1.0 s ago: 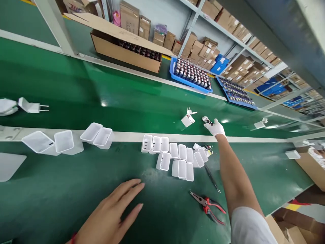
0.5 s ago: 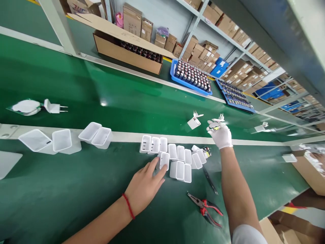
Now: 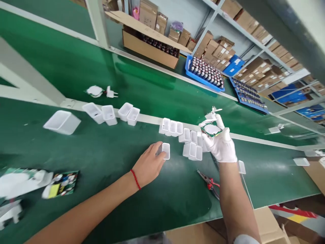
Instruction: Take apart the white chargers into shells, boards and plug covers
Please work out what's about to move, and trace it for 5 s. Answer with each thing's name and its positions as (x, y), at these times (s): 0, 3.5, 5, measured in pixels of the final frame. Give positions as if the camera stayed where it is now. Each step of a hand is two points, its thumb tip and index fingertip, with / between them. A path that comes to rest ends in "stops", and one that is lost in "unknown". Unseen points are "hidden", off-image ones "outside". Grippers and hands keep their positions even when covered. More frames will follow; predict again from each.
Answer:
white charger shell: (165, 151) (129, 162) (129, 166)
circuit board with plug cover: (211, 127) (138, 161) (134, 163)
left hand: (162, 158)/(164, 157) (137, 171)/(136, 149) (133, 176)/(134, 148)
right hand: (226, 126)/(217, 115) (144, 173)/(144, 143) unknown

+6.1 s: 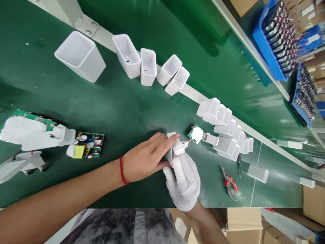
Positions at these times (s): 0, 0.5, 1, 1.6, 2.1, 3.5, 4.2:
white charger shell: (171, 150) (165, 161) (164, 162) (164, 162) (163, 152) (250, 72) (270, 109)
circuit board with plug cover: (178, 148) (170, 156) (154, 166) (155, 167) (161, 156) (261, 59) (279, 101)
left hand: (169, 159)/(181, 136) (158, 134)/(159, 115) (163, 142)/(163, 125) (164, 141)/(164, 132) (150, 128)/(156, 121) (163, 139)/(168, 132) (168, 135)/(174, 124)
right hand: (168, 165)/(175, 156) (172, 167)/(172, 165) (164, 166)/(164, 163) (163, 164)/(165, 162) (170, 162)/(171, 153) (258, 70)/(257, 69) (203, 146)/(205, 131)

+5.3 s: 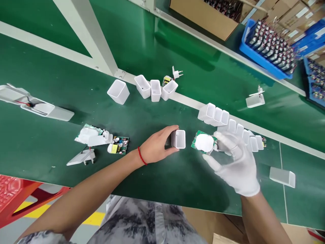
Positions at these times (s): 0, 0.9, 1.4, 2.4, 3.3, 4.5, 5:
circuit board with plug cover: (204, 142) (182, 142) (180, 141) (181, 139) (180, 144) (182, 142) (184, 141)
white charger shell: (179, 139) (175, 144) (175, 144) (179, 144) (182, 145) (182, 149) (183, 148)
circuit board with plug cover: (168, 80) (168, 80) (168, 80) (168, 80) (168, 80) (249, 115) (210, 152)
left hand: (176, 147)/(179, 128) (176, 150)/(179, 126) (176, 150)/(178, 125) (177, 149)/(179, 127) (174, 150)/(174, 128) (182, 150)/(183, 126) (182, 153)/(184, 128)
right hand: (205, 150)/(209, 134) (188, 146)/(188, 138) (185, 146)/(186, 138) (186, 162)/(183, 147) (184, 155)/(185, 146) (247, 99)/(250, 106) (212, 156)/(218, 143)

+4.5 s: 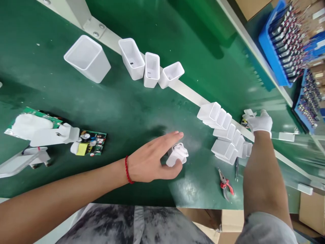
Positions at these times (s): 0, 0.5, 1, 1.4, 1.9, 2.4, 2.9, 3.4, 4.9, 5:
circuit board with plug cover: (179, 152) (180, 148) (178, 149) (180, 151) (180, 151) (236, 119) (258, 85) (236, 63) (295, 104) (295, 104)
white charger shell: (176, 157) (176, 153) (170, 154) (172, 153) (174, 155) (224, 140) (230, 97) (222, 74) (276, 112) (276, 112)
circuit board with plug cover: (247, 120) (208, 162) (197, 156) stops
white charger shell: (152, 70) (152, 70) (152, 70) (152, 70) (152, 70) (152, 70) (152, 70) (152, 70) (151, 69) (159, 88)
left hand: (176, 159)/(184, 133) (174, 159)/(185, 135) (166, 164)/(178, 132) (166, 164)/(178, 131) (170, 164)/(182, 139) (171, 160)/(175, 141) (167, 153)/(171, 143) (164, 149)/(167, 143) (164, 98)/(167, 93) (169, 118)/(172, 112)
right hand: (252, 103)/(251, 111) (207, 164)/(216, 152) (172, 154)/(180, 138) (173, 155)/(178, 137) (166, 163)/(180, 140) (236, 130)/(219, 115) (242, 90)/(248, 76) (223, 62)/(232, 56) unknown

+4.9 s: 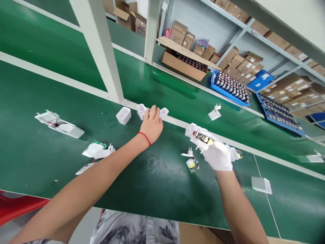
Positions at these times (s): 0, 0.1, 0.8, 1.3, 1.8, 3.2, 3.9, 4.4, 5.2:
circuit board with plug cover: hidden (208, 141) (181, 154) (168, 149) (166, 148) (170, 153) (174, 149) (171, 155) (173, 155)
white charger shell: (152, 113) (157, 121) (171, 156) (168, 160) (169, 160) (171, 160) (171, 155) stops
left hand: (159, 124)/(161, 122) (164, 134)/(165, 132) (170, 165)/(173, 148) (174, 168)/(170, 151) (175, 166)/(171, 151) (174, 167)/(170, 151) (166, 161)/(169, 148) (152, 145)/(158, 137) (165, 155)/(167, 143)

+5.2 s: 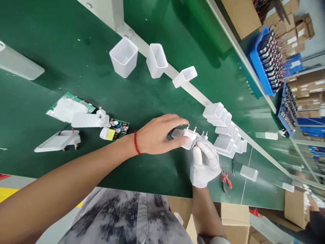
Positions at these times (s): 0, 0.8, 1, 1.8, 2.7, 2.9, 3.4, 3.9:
circuit board with plug cover: (202, 149) (202, 149) (202, 149) (202, 149) (202, 149) (202, 149) (202, 149) (217, 148)
circuit board with plug cover: (187, 138) (185, 131) (187, 130) hidden (242, 80) stops
white charger shell: (188, 142) (187, 140) (188, 141) (211, 134) (231, 87) stops
white charger shell: (213, 111) (213, 111) (213, 111) (213, 111) (213, 111) (207, 116) (180, 142) (181, 144)
left hand: (187, 143)/(190, 125) (183, 136)/(189, 126) (183, 136)/(187, 125) (186, 133)/(187, 126) (179, 139)/(182, 137) (183, 140)/(191, 124) (176, 148)/(190, 133) (182, 153)/(191, 134)
right hand: (192, 147)/(198, 141) (196, 136)/(192, 128) (199, 141)/(199, 128) (221, 133)/(204, 121) (212, 111)/(217, 94) (200, 123)/(211, 99) (197, 151)/(209, 136) (230, 153)/(221, 138)

